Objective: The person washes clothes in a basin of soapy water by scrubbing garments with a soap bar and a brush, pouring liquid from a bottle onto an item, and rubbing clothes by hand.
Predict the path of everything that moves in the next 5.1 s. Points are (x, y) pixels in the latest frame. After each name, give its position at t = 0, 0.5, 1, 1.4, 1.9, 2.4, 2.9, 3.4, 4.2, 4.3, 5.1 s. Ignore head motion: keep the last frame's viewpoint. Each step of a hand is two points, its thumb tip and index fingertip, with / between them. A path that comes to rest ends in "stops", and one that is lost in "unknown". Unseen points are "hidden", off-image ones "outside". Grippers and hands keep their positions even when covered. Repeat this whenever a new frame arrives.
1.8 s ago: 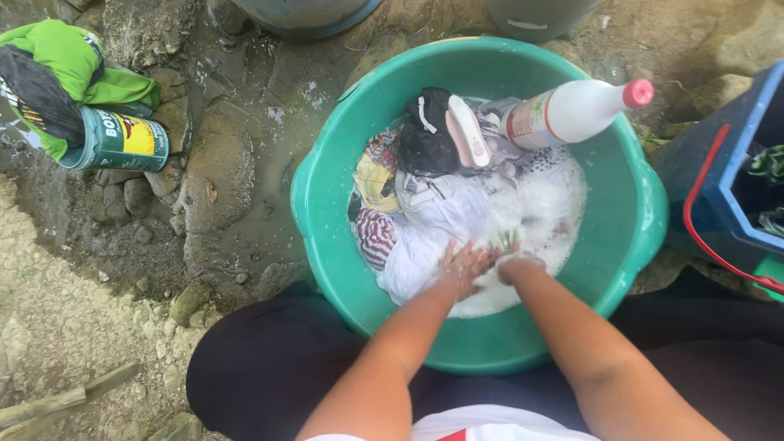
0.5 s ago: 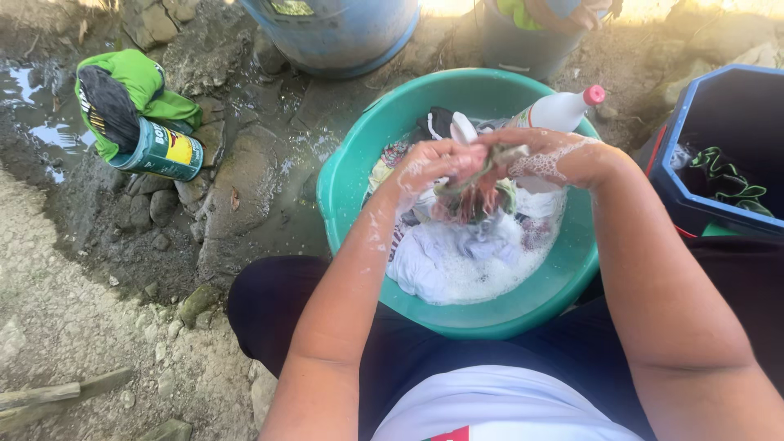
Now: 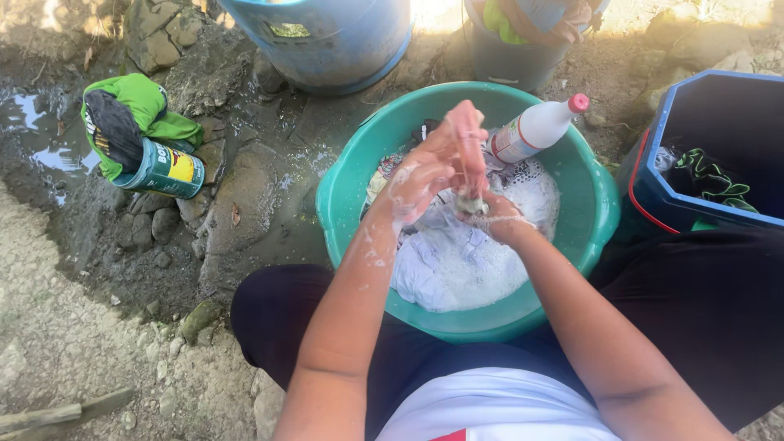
pink underwear: (463, 145) (414, 147) (427, 175) (457, 186) (443, 185) (454, 179) (421, 189) (412, 170) (429, 198) (437, 200) (442, 209)
light green underwear: (472, 205) (483, 198) (491, 194) stops
white soap bar: hidden hidden hidden (536, 179) (474, 229) (552, 196) (524, 202) hidden hidden hidden hidden
left hand: (447, 173)/(467, 121) (377, 137)/(427, 139) (372, 135)/(454, 123) (438, 157)/(464, 164) (434, 156)/(455, 158) (376, 167)/(384, 163) (377, 155)/(418, 158) (415, 151)/(433, 162) (405, 181)/(434, 170) (414, 185)/(443, 175) (436, 206)/(457, 195)
right hand: (460, 218)/(468, 199) (519, 204)/(522, 190) (464, 204)/(460, 180) (528, 149)/(529, 147) (461, 207)/(466, 183) (533, 165)/(528, 169) (517, 205)/(526, 190) (465, 290)/(463, 293) (456, 166)/(450, 167) (464, 173)/(456, 178) (464, 206)/(460, 205)

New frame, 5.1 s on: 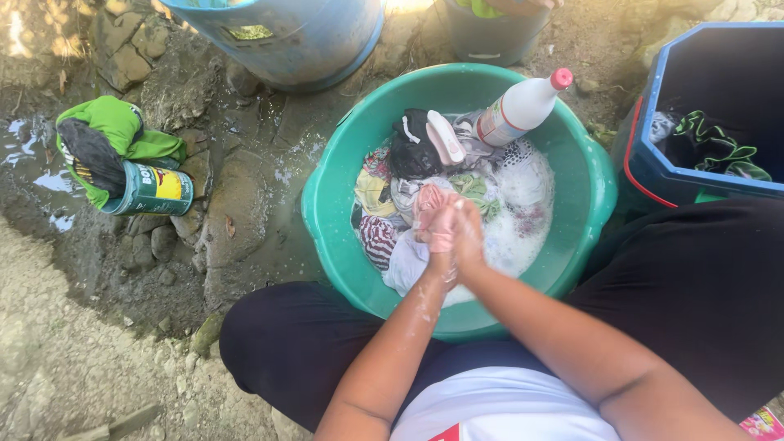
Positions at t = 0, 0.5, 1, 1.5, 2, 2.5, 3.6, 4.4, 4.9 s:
pink underwear: (434, 213) (409, 208) (417, 199) (432, 191) (421, 207) (412, 222) (458, 226) (422, 221) (405, 200)
white soap bar: hidden (458, 202) (454, 202) (497, 176) (438, 220) (407, 265) hidden hidden hidden
left hand: (427, 211)/(448, 197) (425, 195)/(422, 200) (433, 201)/(436, 186) (381, 184)/(428, 179) (421, 220)/(437, 205) (402, 178)/(450, 211) (457, 214)/(463, 200) (376, 188)/(413, 195) (337, 192)/(387, 164)
right hand: (458, 206)/(454, 204) (450, 209)/(445, 189) (434, 205)/(439, 190) (473, 169)/(478, 161) (423, 218)/(424, 211) (391, 278)/(395, 263) (485, 177)/(507, 161) (469, 193)/(466, 197) (503, 169)/(511, 167)

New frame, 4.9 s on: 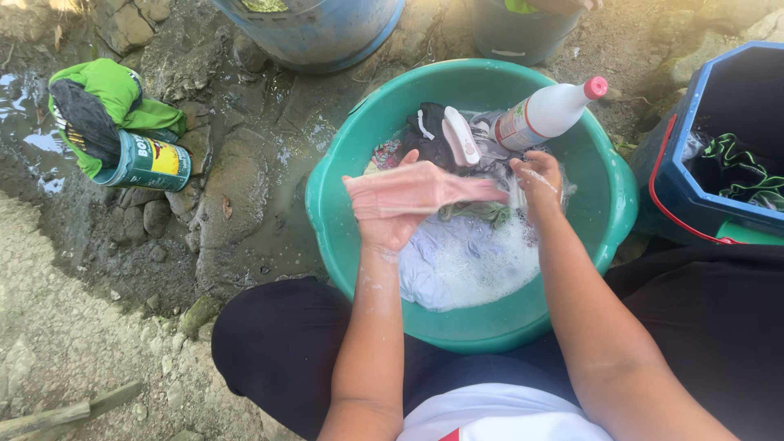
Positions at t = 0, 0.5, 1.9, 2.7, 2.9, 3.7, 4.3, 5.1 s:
pink underwear: (414, 191) (404, 207) (413, 174) (422, 177) (392, 176) (407, 170) (395, 174) (455, 199)
white bottle with red cap: (544, 115) (532, 118) (443, 302) (449, 294) (455, 275) (467, 289) (521, 171) (555, 136)
left hand: (342, 177)/(397, 152) (410, 192)/(411, 204) (396, 175)/(432, 171) (403, 168)/(437, 178) (389, 183)/(407, 170) (381, 158)/(423, 159) (358, 147)/(417, 154) (417, 173)/(428, 173)
right hand: (513, 164)/(521, 162) (498, 140)/(561, 136) (478, 285)/(470, 260) (471, 279)/(464, 268) (474, 276)/(473, 248) (482, 269)/(471, 271) (504, 205)/(541, 156) (492, 148)/(486, 170)

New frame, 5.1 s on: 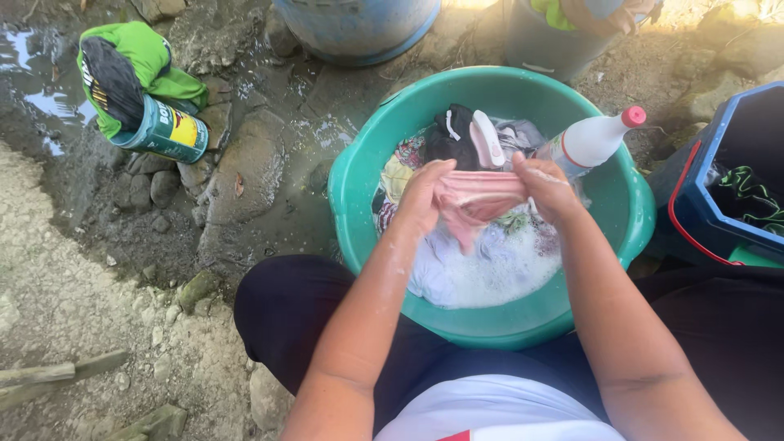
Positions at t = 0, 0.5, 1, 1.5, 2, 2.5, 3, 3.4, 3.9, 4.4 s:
pink underwear: (475, 198) (471, 203) (467, 208) (489, 230) (486, 195) (500, 214) (464, 181) (474, 200) (487, 216) (455, 176)
left hand: (444, 168)/(454, 169) (484, 203)/(486, 204) (486, 205)/(488, 209) (492, 214)/(492, 217) (442, 172)/(444, 182) (479, 177)/(488, 181) (454, 166)/(468, 169) (439, 182)/(449, 186) (473, 167)/(482, 168) (417, 167)/(433, 170)
right hand: (516, 154)/(506, 175) (486, 187)/(483, 180) (471, 201)/(476, 204) (515, 163)/(510, 179) (528, 182)/(493, 175) (486, 168)/(492, 178) (485, 207)/(485, 200) (418, 231)/(428, 213) (499, 164)/(497, 174) (472, 185)/(475, 172)

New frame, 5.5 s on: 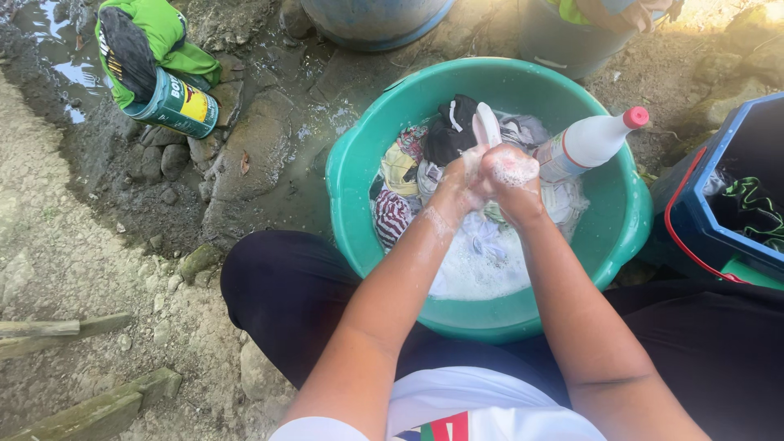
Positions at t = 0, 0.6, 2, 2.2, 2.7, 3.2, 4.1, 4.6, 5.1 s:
pink underwear: (502, 172) (663, 137) (748, 169) stops
light green underwear: (494, 212) (494, 212) (491, 193) (456, 193) (475, 172) (501, 161) (459, 181) (459, 175) (485, 217)
left hand: (484, 145)/(494, 150) (471, 211)/(463, 202) (475, 174)/(478, 175) (465, 177)/(469, 176) (414, 158)/(406, 157) (417, 167)/(415, 167) (431, 139)/(453, 144) (378, 120)/(403, 120) (486, 179)/(492, 181)
right hand: (487, 166)/(488, 165) (763, 148)/(708, 148) (482, 168)/(483, 174) (455, 196)/(460, 186) (553, 140)/(546, 149) (608, 110)/(588, 114) (510, 157)/(500, 162) (603, 124)/(550, 160) (496, 188)/(488, 183)

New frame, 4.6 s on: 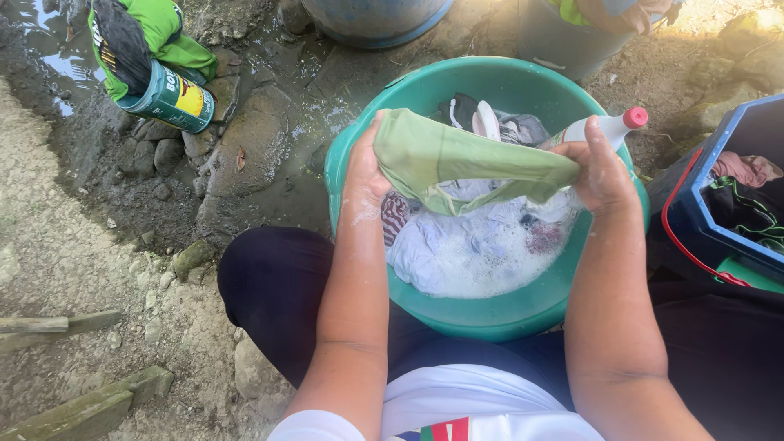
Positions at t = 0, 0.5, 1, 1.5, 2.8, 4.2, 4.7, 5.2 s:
light green underwear: (466, 159) (489, 205) (483, 190) (467, 231) (419, 198) (445, 172) (450, 198) (468, 171)
left hand: (378, 113)/(403, 114) (484, 174)/(490, 176) (430, 151)/(436, 165) (492, 214)/(490, 238) (358, 159)/(411, 157) (404, 136)/(450, 130) (461, 190)/(468, 191) (456, 148)/(471, 158)
right hand: (599, 119)/(547, 155) (495, 181)/(487, 176) (538, 163)/(533, 164) (473, 169)/(472, 168) (482, 281)/(479, 283) (486, 176)/(481, 156) (460, 165)/(467, 170) (500, 155)/(497, 149)

